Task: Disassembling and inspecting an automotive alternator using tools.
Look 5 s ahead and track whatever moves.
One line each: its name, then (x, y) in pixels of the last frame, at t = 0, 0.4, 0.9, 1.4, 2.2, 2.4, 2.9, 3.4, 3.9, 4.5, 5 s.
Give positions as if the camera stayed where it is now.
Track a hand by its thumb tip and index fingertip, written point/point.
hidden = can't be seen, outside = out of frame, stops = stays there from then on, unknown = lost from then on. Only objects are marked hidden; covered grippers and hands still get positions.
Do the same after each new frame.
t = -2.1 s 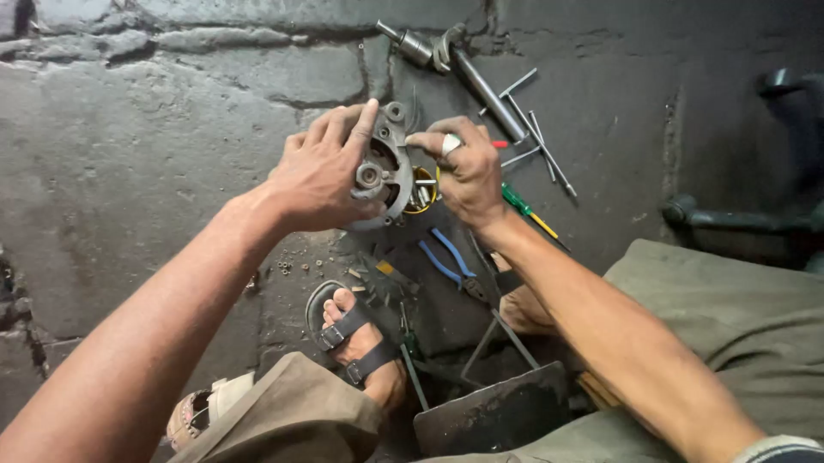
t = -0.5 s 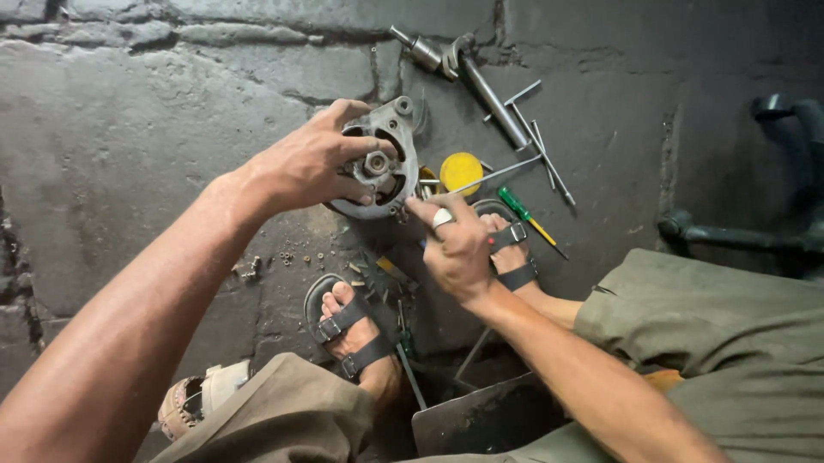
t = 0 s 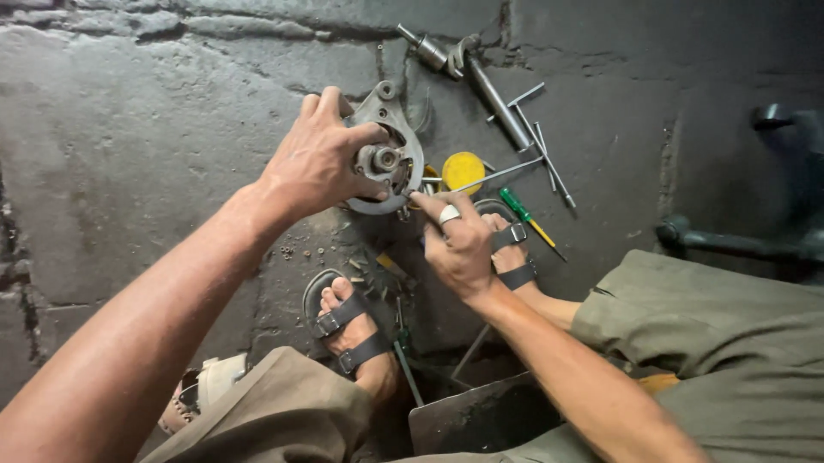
gray alternator housing with rotor: (386, 154) (386, 155) (387, 156) (390, 157) (389, 156) (388, 156) (387, 157) (387, 157) (387, 157) (395, 154) (403, 163)
small red-handled scraping tool: (444, 213) (445, 222) (446, 227) (447, 229) (450, 224) (449, 224) (449, 225) (449, 229) (449, 229) (460, 225) (472, 231)
left hand: (379, 197)/(389, 139) (383, 200)/(388, 137) (385, 202)/(388, 140) (386, 203)/(391, 138) (384, 203)/(390, 139) (384, 203)/(389, 138) (383, 204)/(388, 139) (383, 203)/(388, 138) (383, 202)/(388, 137) (391, 194)/(395, 135) (391, 198)/(405, 136)
right hand: (431, 222)/(417, 195) (427, 210)/(427, 200) (420, 211)/(421, 200) (422, 211)/(422, 201) (426, 204)/(429, 197) (425, 207)/(426, 200) (426, 206)/(428, 197) (423, 212)/(425, 203) (422, 213)/(423, 205) (431, 205)/(432, 198) (447, 216)/(448, 211)

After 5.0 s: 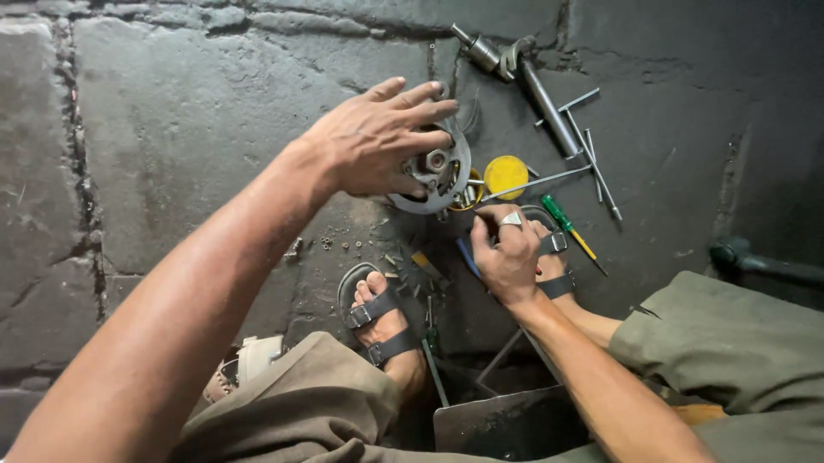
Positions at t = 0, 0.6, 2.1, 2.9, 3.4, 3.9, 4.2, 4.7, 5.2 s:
gray alternator housing with rotor: (436, 165) (398, 162) (416, 179) (413, 177) (415, 176) (432, 173) (416, 202) (424, 193) (418, 182)
small red-handled scraping tool: (502, 235) (525, 217) (480, 239) (484, 233) (483, 226) (523, 211) (534, 211) (499, 232) (482, 230)
left hand: (423, 198)/(440, 138) (380, 169)/(325, 164) (405, 189)/(363, 144) (402, 199)/(421, 111) (430, 214)/(415, 105) (438, 159)/(413, 113) (384, 152)/(395, 139) (408, 153)/(420, 143) (401, 147)/(406, 139)
right hand: (477, 219)/(479, 214) (507, 209)/(511, 207) (463, 230)/(463, 218) (449, 230)/(447, 219) (464, 224)/(464, 212) (508, 210)/(509, 204) (515, 208)/(513, 200) (470, 224)/(468, 210) (458, 216)/(460, 204)

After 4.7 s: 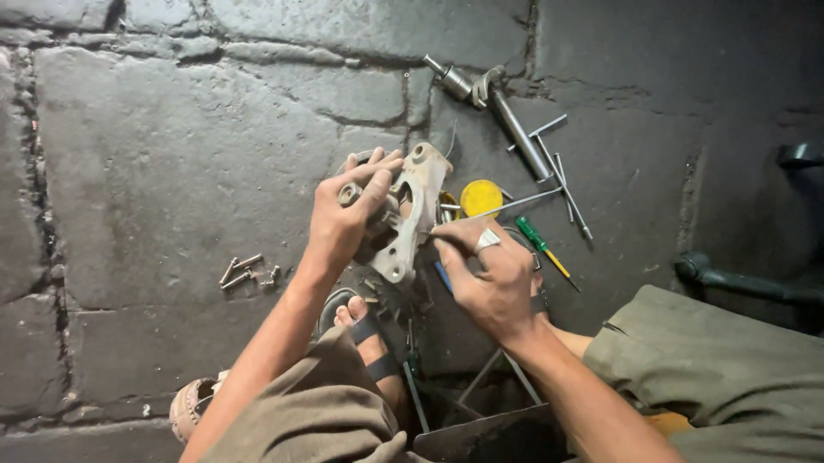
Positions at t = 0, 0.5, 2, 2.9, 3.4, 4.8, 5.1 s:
gray alternator housing with rotor: (403, 212) (397, 201) stops
small red-handled scraping tool: (470, 252) (456, 249) (448, 252) (448, 254) (453, 244) (456, 211) (456, 216)
left hand: (387, 175)/(400, 164) (380, 169)/(386, 160) stops
right hand: (444, 244)/(440, 231) (433, 236)/(434, 225) (425, 242)/(424, 236) (426, 245)/(425, 241) (425, 236)/(427, 229) (433, 198)/(431, 185) (432, 203)/(429, 191)

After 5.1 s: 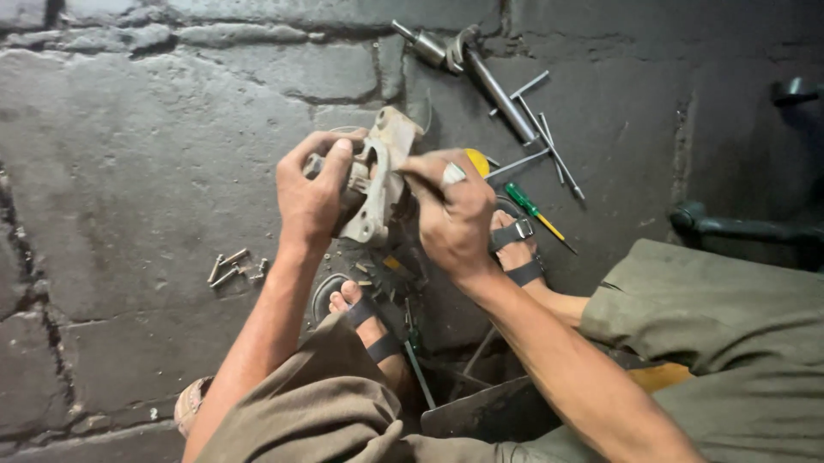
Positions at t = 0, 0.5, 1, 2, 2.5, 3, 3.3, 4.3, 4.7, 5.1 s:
small red-handled scraping tool: (435, 186) (433, 178) (434, 188) (437, 215) (436, 222) (432, 233) (431, 241) (432, 227) (428, 246) (428, 239)
right hand: (410, 175)/(404, 162) (411, 168)/(405, 155) (414, 176)/(407, 164) (403, 199)/(398, 189) (402, 213)/(396, 201) (402, 221)/(395, 210) (403, 224)/(397, 215) (404, 219)/(398, 210) (401, 237)/(394, 227) (399, 228)/(393, 218)

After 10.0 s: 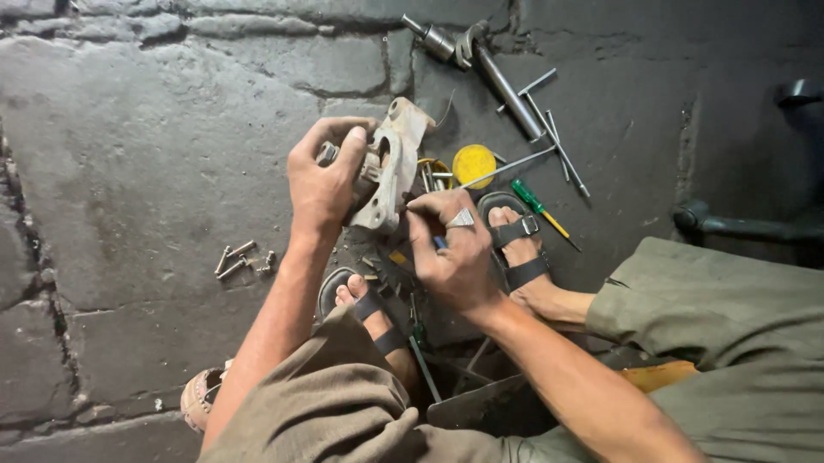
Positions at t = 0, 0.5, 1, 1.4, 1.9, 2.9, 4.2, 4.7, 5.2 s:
small red-handled scraping tool: (445, 224) (452, 190) (456, 143) (455, 148) (457, 143) (452, 144) (452, 130) (451, 129) (433, 122)
left hand: (359, 131)/(365, 122) (359, 133)/(359, 119) (356, 128)/(359, 122) (356, 130)/(361, 124) (356, 131)/(361, 125) (354, 130)/(360, 125) (346, 127)/(354, 124) (344, 129)/(353, 128) (339, 130)/(349, 129)
right hand: (413, 213)/(418, 204) (424, 180)/(427, 176) (434, 132)/(433, 127) (435, 137)/(435, 134) (435, 133)/(436, 129) (456, 157)/(427, 120) (475, 148)/(427, 118) (469, 137)/(428, 117) (446, 130)/(413, 109)

